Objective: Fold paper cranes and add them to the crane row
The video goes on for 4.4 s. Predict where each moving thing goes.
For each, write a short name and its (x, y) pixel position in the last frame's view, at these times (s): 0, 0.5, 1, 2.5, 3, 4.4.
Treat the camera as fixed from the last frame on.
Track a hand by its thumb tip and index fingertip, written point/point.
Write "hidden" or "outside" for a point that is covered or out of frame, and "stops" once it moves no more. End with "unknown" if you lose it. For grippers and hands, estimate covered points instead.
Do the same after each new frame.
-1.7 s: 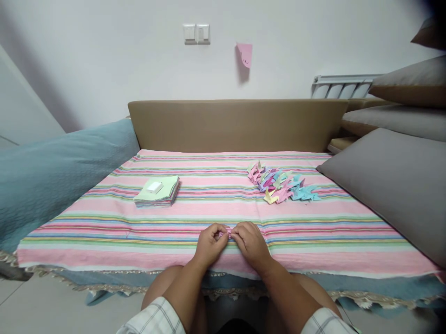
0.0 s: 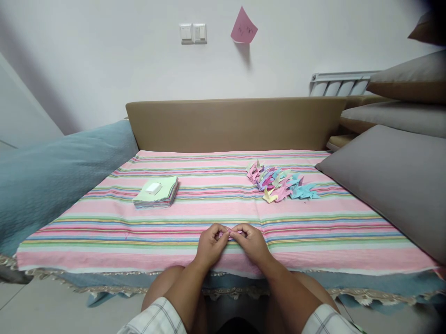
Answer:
right hand: (231, 232)/(231, 234) (231, 233)/(232, 234) (231, 233)/(233, 236) (232, 231)/(234, 228) (233, 231)/(232, 233) (234, 228)/(235, 225)

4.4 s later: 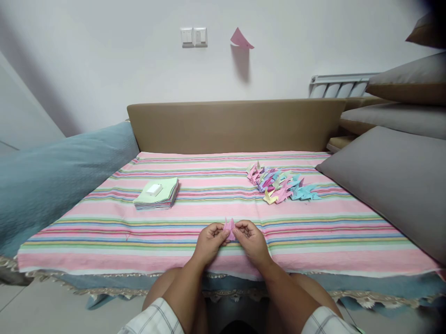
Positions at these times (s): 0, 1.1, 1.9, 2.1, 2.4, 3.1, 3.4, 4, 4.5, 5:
pink paper crane: (229, 230) (227, 233) (227, 234) (226, 234) (225, 232) (223, 238) (224, 240) (230, 229) stops
right hand: (234, 230)/(235, 226) (230, 236)/(232, 232) (233, 233)/(232, 234) (232, 233)/(233, 236) (226, 238)/(227, 230) (225, 240)/(227, 244) (227, 238)/(229, 246) (233, 230)/(236, 239) (232, 230)/(232, 236) (231, 232)/(232, 237)

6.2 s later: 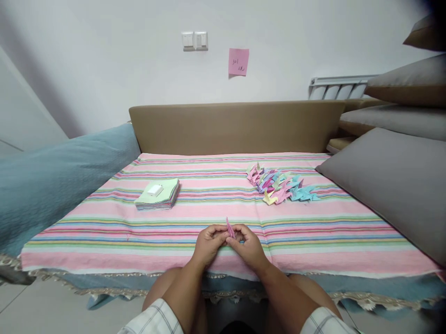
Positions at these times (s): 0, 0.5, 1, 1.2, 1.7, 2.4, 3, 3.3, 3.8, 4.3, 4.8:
pink paper crane: (230, 230) (224, 236) (227, 240) (227, 241) (228, 244) (229, 245) (228, 242) (229, 241) (228, 239) stops
left hand: (229, 233)/(227, 230) (227, 232)/(225, 234) (229, 237)/(228, 240) (229, 238)/(229, 241) (232, 240)/(230, 244) (233, 242)/(230, 245) (235, 241)/(234, 242) (235, 240)/(234, 242) (234, 238)/(232, 243) (233, 236)/(231, 244) (231, 234)/(228, 242)

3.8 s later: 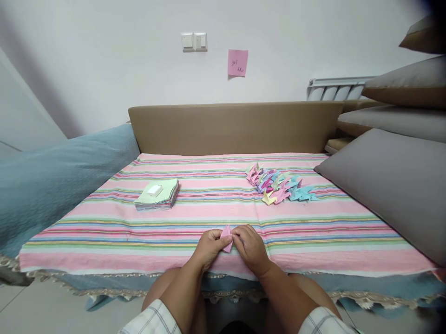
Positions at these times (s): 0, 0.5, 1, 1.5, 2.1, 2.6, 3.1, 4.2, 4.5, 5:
pink paper crane: (227, 238) (226, 238) (225, 237) (224, 236) (223, 236) (221, 237) (217, 236) (230, 228) stops
left hand: (233, 238)/(231, 243) (232, 236)/(230, 244) (230, 234)/(227, 242) (230, 234)/(229, 238) (229, 234)/(229, 235) (227, 232)/(226, 233) (224, 229)/(222, 232) (230, 235)/(226, 232) stops
right hand: (234, 235)/(230, 236) (233, 235)/(230, 235) (233, 234)/(231, 235) (232, 234)/(231, 236) (232, 235)/(230, 237) (229, 238)/(228, 236) (225, 243)/(224, 240) (230, 234)/(228, 232) stops

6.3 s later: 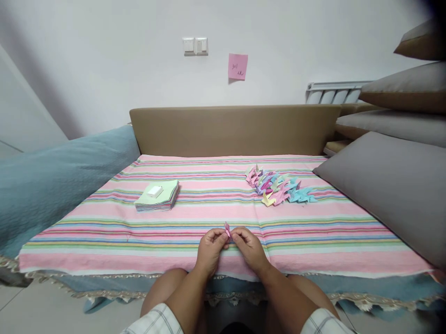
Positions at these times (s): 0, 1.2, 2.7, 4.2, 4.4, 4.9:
pink paper crane: (228, 232) (230, 236) (230, 237) stops
left hand: (228, 234)/(227, 234) (231, 237)/(229, 241) stops
right hand: (234, 235)/(230, 237) (233, 234)/(233, 238) (234, 234)/(232, 237) (233, 232)/(230, 240) (234, 233)/(230, 242) (235, 231)/(237, 245)

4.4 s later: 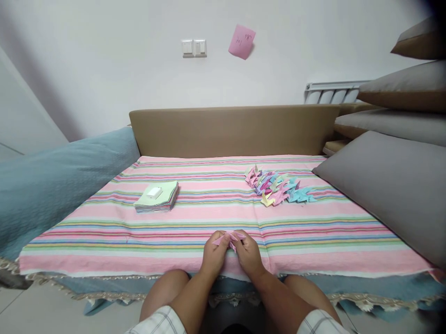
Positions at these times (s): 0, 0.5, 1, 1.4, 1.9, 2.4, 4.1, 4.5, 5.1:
pink paper crane: (231, 240) (230, 240) (230, 240) (229, 240) (229, 240) (228, 240) (232, 235) (228, 229) (231, 227)
left hand: (229, 234)/(229, 245) (226, 233)/(229, 241) (227, 233)/(231, 240) (224, 233)/(230, 239) (227, 235)/(229, 241) (230, 239)/(225, 243) (221, 231)/(220, 239) (219, 228)/(219, 234) (222, 232)/(224, 240)
right hand: (233, 234)/(229, 242) (234, 232)/(236, 245) (233, 232)/(234, 245) (235, 230)/(236, 241) (235, 230)/(236, 241) (235, 231)/(237, 243) (244, 225)/(243, 235) (245, 230)/(248, 229) (240, 227)/(236, 223)

